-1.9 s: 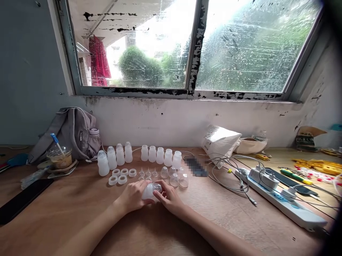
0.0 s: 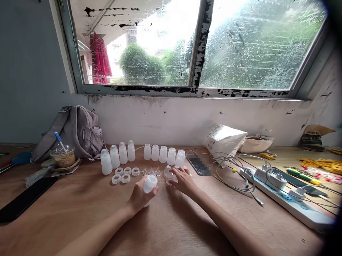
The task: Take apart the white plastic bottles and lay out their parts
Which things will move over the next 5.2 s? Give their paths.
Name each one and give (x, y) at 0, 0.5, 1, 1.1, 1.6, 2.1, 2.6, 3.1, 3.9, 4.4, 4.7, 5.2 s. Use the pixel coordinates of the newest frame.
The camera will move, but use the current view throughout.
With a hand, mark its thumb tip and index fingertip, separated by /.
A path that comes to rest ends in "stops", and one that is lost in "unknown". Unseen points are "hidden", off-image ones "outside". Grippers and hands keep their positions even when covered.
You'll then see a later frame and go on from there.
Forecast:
white plastic bottle body: (149, 186) (157, 192) (151, 196) (151, 195) (152, 196) (149, 203) (149, 197) (150, 186) (145, 157) (141, 155) (140, 153) (140, 152)
white screw ring: (152, 181) (161, 187) (157, 187) (156, 186) (159, 187) (160, 189) (167, 178) (169, 179) (168, 180) (160, 200) (159, 200) (157, 194)
clear silicone nipple: (153, 178) (164, 185) (160, 184) (159, 182) (162, 182) (164, 184) (170, 174) (172, 174) (172, 178) (162, 196) (162, 197) (162, 194)
left hand: (156, 188)/(151, 187) (160, 193)/(158, 187) (161, 198)/(161, 190) (160, 195)/(158, 189) (162, 197)/(159, 189) (164, 206)/(162, 195) (153, 186)/(159, 185) (155, 194)/(153, 172) (145, 160)/(145, 151) (142, 155)/(143, 149) (141, 153)/(142, 147) (151, 174)/(154, 171)
right hand: (170, 180)/(169, 172) (158, 191)/(160, 184) (162, 192)/(158, 176) (164, 184)/(162, 170) (165, 180)/(168, 183) (168, 181)/(166, 183) (174, 172)/(172, 174) (174, 171)/(173, 173) (173, 173)/(172, 175) (162, 192)/(161, 196) (161, 197)/(158, 194) (163, 197)/(161, 192)

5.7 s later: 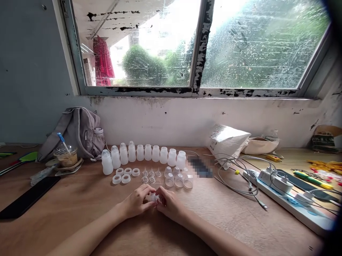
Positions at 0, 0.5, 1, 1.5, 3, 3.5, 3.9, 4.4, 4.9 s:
white plastic bottle body: (132, 154) (132, 154) (132, 154) (132, 154) (132, 154) (132, 154) (132, 154) (135, 155) (144, 168)
clear bottle cap: (131, 144) (131, 144) (131, 144) (131, 144) (131, 144) (131, 144) (131, 144) (132, 145) (134, 156)
white screw ring: (152, 198) (151, 198) (148, 198) (148, 198) (136, 182) stops
clear silicone nipple: (157, 198) (156, 200) (155, 201) (156, 198) (159, 180) stops
left hand: (155, 203)/(157, 194) (154, 205)/(155, 195) (151, 205)/(154, 193) (147, 200)/(148, 193) (138, 184)/(137, 183) (136, 182)/(135, 180) (131, 159)/(133, 155) (135, 148)/(136, 145) (138, 159)/(135, 152)
right hand: (159, 204)/(157, 198) (161, 204)/(156, 199) (161, 204)/(153, 200) (163, 199)/(155, 197) (165, 182)/(161, 178) (168, 188)/(163, 185) (170, 186)/(166, 183) (170, 188)/(165, 186) (169, 188)/(164, 186)

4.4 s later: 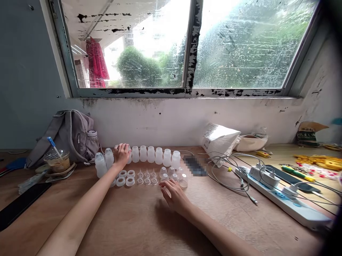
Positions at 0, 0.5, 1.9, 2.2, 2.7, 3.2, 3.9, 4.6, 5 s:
white plastic bottle body: (128, 157) (134, 169) (144, 194) (143, 197) (145, 198) (134, 202) (134, 202) (148, 201) (140, 208)
clear bottle cap: (127, 147) (127, 159) (159, 197) (160, 199) (162, 194) (174, 191) (184, 188) (187, 190) (187, 190)
white screw ring: hidden hidden (155, 196) (155, 197) (156, 195) (148, 193) (148, 193) (156, 194) (154, 193)
clear silicone nipple: hidden hidden hidden hidden hidden (154, 189) (154, 189) (162, 192) (159, 187)
left hand: (130, 150)/(130, 147) (131, 162)/(129, 155) (141, 197)/(148, 187) (142, 203)/(147, 191) (143, 210)/(145, 202) (139, 209)/(142, 206) (139, 210)/(141, 206) (147, 209)/(146, 203) (145, 215)/(151, 213)
right hand: (164, 189)/(159, 187) (164, 189)/(159, 187) (155, 205)/(153, 188) stops

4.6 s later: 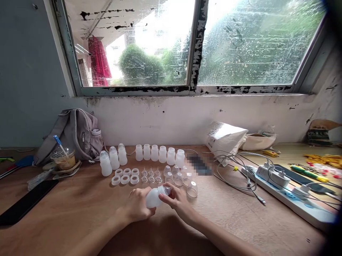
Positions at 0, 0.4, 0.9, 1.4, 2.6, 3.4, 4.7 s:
white plastic bottle body: (153, 199) (146, 207) (146, 207) (152, 193) (131, 155) stops
white screw ring: (161, 193) (159, 191) (160, 193) (169, 186) (167, 198) (167, 198) (155, 202)
clear silicone nipple: (167, 191) (164, 186) (165, 188) (173, 181) (170, 196) (169, 196) (159, 201)
left hand: (153, 208)/(151, 202) (151, 213)/(156, 211) (150, 213)/(156, 212) (154, 196)/(155, 190) (134, 149)/(133, 147) (132, 151)/(132, 150) (156, 209)/(158, 195)
right hand: (160, 194)/(160, 193) (166, 196)/(162, 181) (169, 184)/(170, 186) (175, 179)/(176, 183) (169, 197)/(163, 191) (166, 198)/(164, 191) (160, 202)/(159, 201)

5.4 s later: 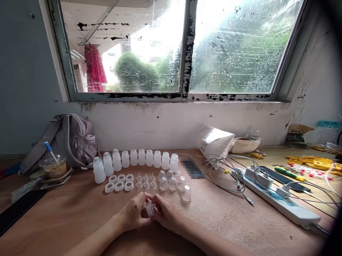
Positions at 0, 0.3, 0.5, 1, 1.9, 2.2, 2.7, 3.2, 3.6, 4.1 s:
white plastic bottle body: (117, 162) (117, 162) (117, 162) (117, 162) (117, 162) (117, 162) (126, 151) (144, 200) (155, 204) (157, 203)
clear bottle cap: (115, 152) (115, 152) (115, 152) (115, 152) (115, 152) (116, 151) (116, 148) (144, 186) (166, 195) (175, 193)
white screw ring: (150, 209) (147, 205) (139, 209) (105, 203) (106, 196) stops
clear silicone nipple: (153, 208) (155, 206) (154, 203) (139, 193) stops
left hand: (151, 217)/(153, 202) (150, 213)/(150, 200) (142, 215)/(143, 207) (108, 205)/(110, 198) (114, 169)/(116, 161) (120, 150)/(117, 147) (128, 149)/(125, 141) (146, 193)/(146, 179) (158, 211)/(159, 195) (159, 211)/(159, 197)
right hand: (157, 210)/(153, 208) (160, 211)/(153, 204) (159, 205)/(152, 199) (140, 195)/(140, 190) (154, 199)/(150, 197) (157, 194)/(154, 191) (159, 190)/(156, 187) (161, 188)/(158, 185) (160, 195)/(161, 192) (171, 187)/(171, 193)

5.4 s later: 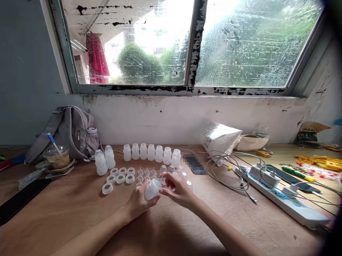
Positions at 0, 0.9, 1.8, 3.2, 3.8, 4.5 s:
white plastic bottle body: (151, 191) (152, 197) (140, 218) (140, 212) (151, 199) (150, 194)
white screw ring: (156, 185) (159, 192) (156, 199) (155, 196) (162, 177) (162, 177)
clear silicone nipple: (158, 181) (162, 189) (160, 195) (161, 190) (167, 176) (168, 176)
left hand: (158, 197)/(155, 188) (158, 209)/(158, 196) (148, 216)/(157, 217) (147, 183)/(156, 211) (151, 192)/(154, 187) (152, 188)/(152, 180)
right hand: (161, 189)/(161, 180) (157, 194)/(159, 190) (158, 206)/(154, 196) (162, 188)/(165, 190) (169, 176)/(169, 176) (168, 176)/(169, 177)

